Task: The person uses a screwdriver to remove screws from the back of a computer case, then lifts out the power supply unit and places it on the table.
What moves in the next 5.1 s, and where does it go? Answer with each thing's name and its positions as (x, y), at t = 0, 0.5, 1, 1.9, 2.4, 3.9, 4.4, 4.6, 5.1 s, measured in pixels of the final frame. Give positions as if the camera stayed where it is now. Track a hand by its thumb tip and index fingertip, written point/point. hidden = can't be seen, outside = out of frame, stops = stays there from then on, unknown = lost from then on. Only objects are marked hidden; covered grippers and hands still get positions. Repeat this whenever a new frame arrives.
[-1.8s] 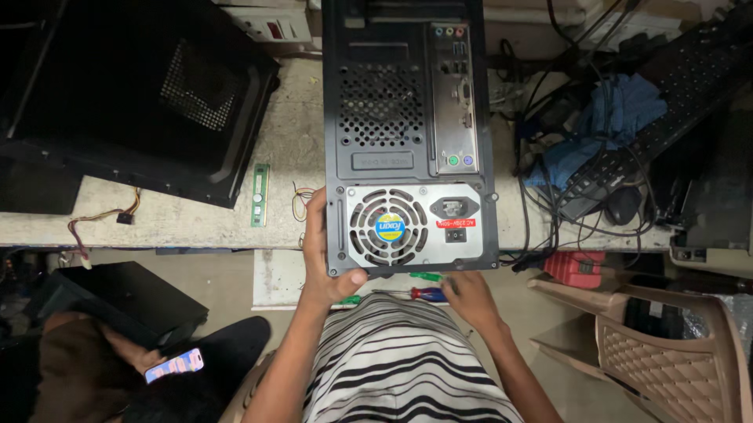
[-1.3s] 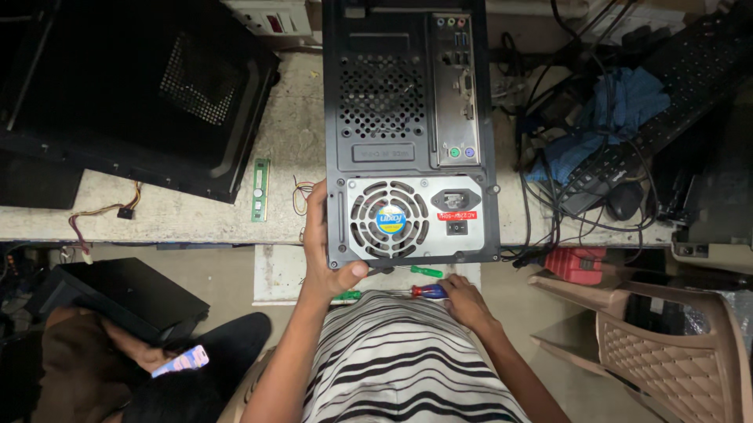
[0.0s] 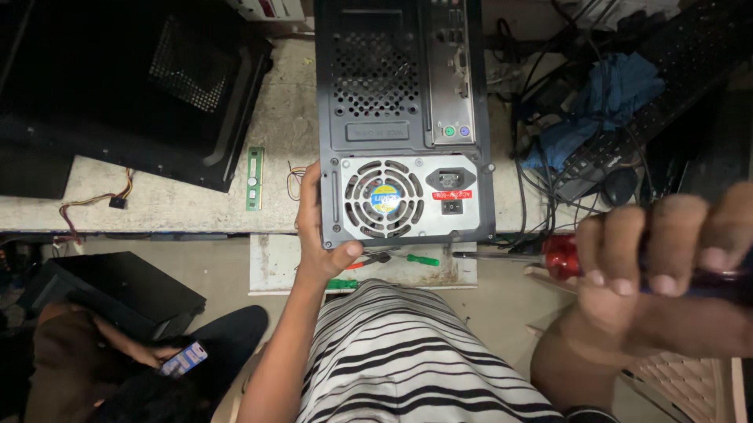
red and blue screwdriver: (600, 258) (583, 241) (577, 241) (553, 221) (550, 221) (551, 210) (555, 226) (558, 214) (555, 219)
left hand: (359, 242)/(330, 157) (356, 240)/(331, 155) (355, 241)/(330, 157) (358, 245)/(330, 160) (356, 242)/(329, 157) (499, 250)/(518, 201) (502, 254)/(515, 213) stops
right hand: outside/(707, 270) outside/(703, 251) outside/(684, 238) (750, 114)/(701, 101) (691, 214)/(609, 201) (554, 253)/(600, 150) (567, 244)/(578, 151) (538, 245)/(594, 155) (545, 268)/(588, 150)

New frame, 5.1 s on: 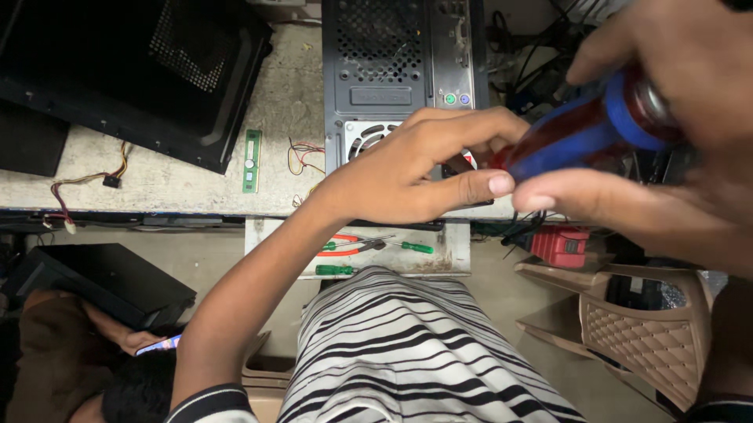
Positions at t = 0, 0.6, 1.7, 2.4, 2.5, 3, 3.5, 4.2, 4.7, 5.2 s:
red and blue screwdriver: (562, 139) (561, 151) (563, 146) (565, 141) (566, 142) (564, 148) (568, 153) (562, 149) (564, 154) (566, 164)
left hand: (509, 187)/(520, 154) (511, 199)/(519, 169) (513, 199)/(528, 150) (510, 204)/(516, 163) (509, 203)/(514, 163) (511, 204)/(516, 159) (510, 208)/(518, 164) (504, 209)/(516, 159) (509, 213)/(524, 165) (512, 217)/(529, 171)
right hand: (549, 204)/(588, 86) (550, 218)/(580, 97) (542, 209)/(589, 75) (551, 171)/(588, 72) (556, 173)/(579, 50) (563, 178)/(578, 37) (563, 178)/(576, 53) (555, 200)/(579, 77) (568, 191)/(584, 81) (577, 209)/(587, 103)

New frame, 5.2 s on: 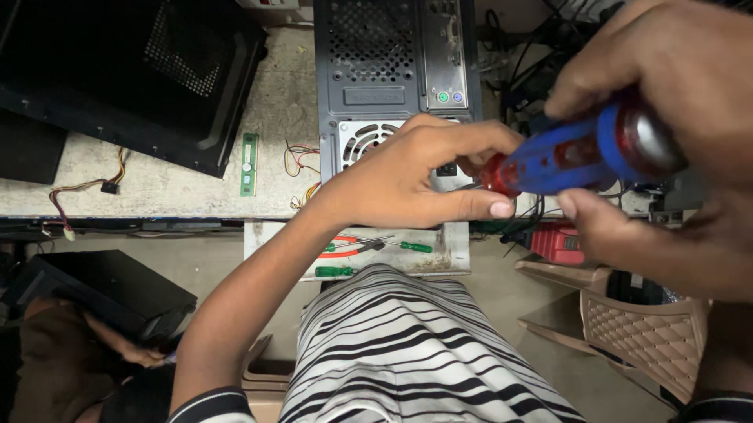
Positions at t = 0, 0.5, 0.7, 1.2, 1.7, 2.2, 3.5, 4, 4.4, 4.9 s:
red and blue screwdriver: (558, 157) (557, 146) (556, 144) (554, 148) (553, 141) (531, 151) (524, 150) (526, 162) (538, 165) (612, 154)
left hand: (506, 212)/(522, 166) (506, 207)/(521, 158) (508, 205)/(516, 157) (506, 208)/(512, 161) (505, 197)/(516, 155) (491, 194)/(502, 161) (488, 207)/(500, 165) (482, 217)/(494, 173) (451, 212)/(455, 191) (459, 194)/(450, 177)
right hand: (570, 202)/(575, 95) (559, 189)/(575, 82) (535, 219)/(569, 72) (546, 214)/(570, 77) (543, 193)/(558, 76) (525, 191)/(546, 83) (508, 179)/(558, 102) (513, 198)/(550, 109) (512, 208)/(559, 87) (612, 186)/(659, 92)

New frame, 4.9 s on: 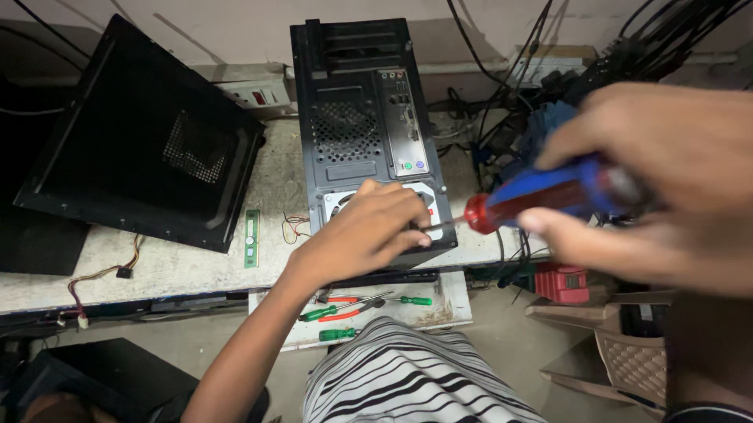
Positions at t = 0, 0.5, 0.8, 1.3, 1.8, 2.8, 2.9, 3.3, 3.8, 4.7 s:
red and blue screwdriver: (524, 202) (584, 191) (604, 188) (612, 193) (557, 172) (571, 189) (554, 189) (447, 210) (428, 213) (355, 186)
small metal screw: (424, 230) (260, 276) (205, 291) hidden hidden hidden hidden hidden hidden hidden
left hand: (427, 242)/(418, 228) (262, 227)/(255, 219) (219, 273)/(218, 271) (232, 273)/(232, 267) (226, 273)/(222, 261) (301, 336)/(298, 336) (302, 338)/(299, 338) (302, 336)/(300, 336) (303, 336)/(300, 336) (349, 228)/(355, 181)

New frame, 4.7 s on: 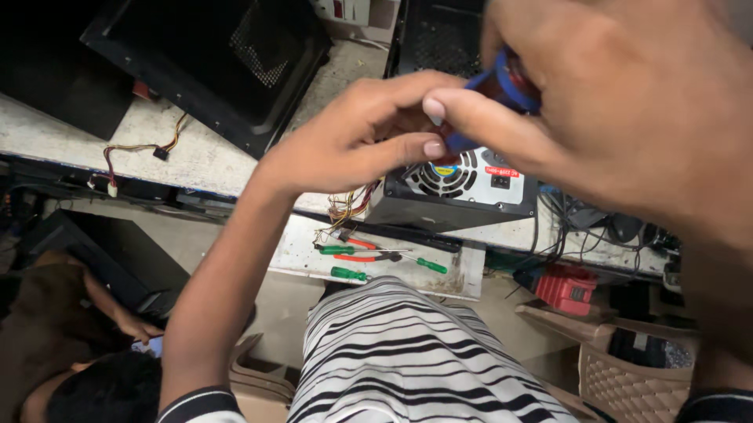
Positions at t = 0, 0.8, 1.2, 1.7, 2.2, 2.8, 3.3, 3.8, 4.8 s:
red and blue screwdriver: (476, 103) (464, 96) (461, 107) (455, 110) (456, 106) (456, 106) (460, 91) (467, 98) (443, 113)
left hand: (448, 150)/(472, 101) (440, 161)/(437, 123) (435, 162)/(442, 129) (430, 167)/(438, 130) (430, 163)/(442, 127) (430, 159)/(442, 120) (429, 155)/(439, 114) (428, 158)/(443, 115) (431, 172)/(447, 121)
right hand: (457, 112)/(511, 73) (452, 155)/(471, 50) (459, 139)/(452, 52) (462, 153)/(460, 79) (453, 150)/(461, 79) (454, 139)/(440, 67) (438, 104)/(463, 38) (451, 133)/(476, 61) (447, 147)/(444, 59)

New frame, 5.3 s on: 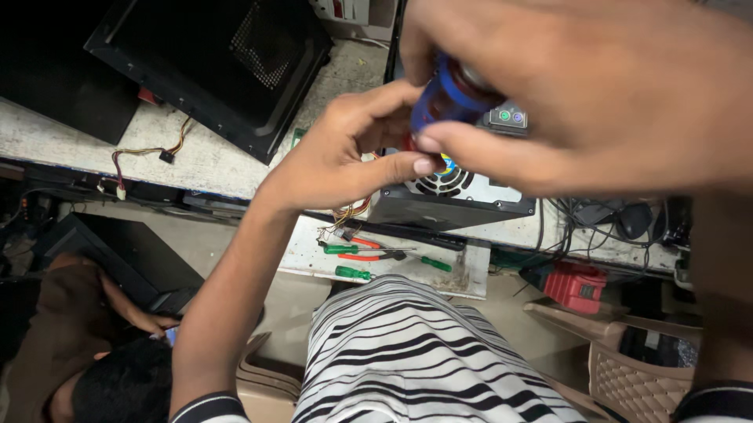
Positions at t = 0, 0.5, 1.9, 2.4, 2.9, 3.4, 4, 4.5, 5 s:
red and blue screwdriver: (441, 103) (446, 103) (439, 108) (437, 118) (442, 118) (441, 120) (442, 109) (441, 113) (439, 121)
left hand: (426, 171)/(445, 114) (425, 170)/(441, 115) (425, 173)/(443, 120) (416, 186)/(443, 117) (419, 181)/(444, 120) (426, 183)/(444, 117) stops
right hand: (433, 141)/(447, 65) (421, 135)/(431, 60) (429, 154)/(460, 54) (426, 168)/(450, 59) (438, 165)/(459, 67) (438, 165)/(442, 68) (440, 147)/(462, 77) (437, 156)/(442, 73) (452, 153)/(449, 79)

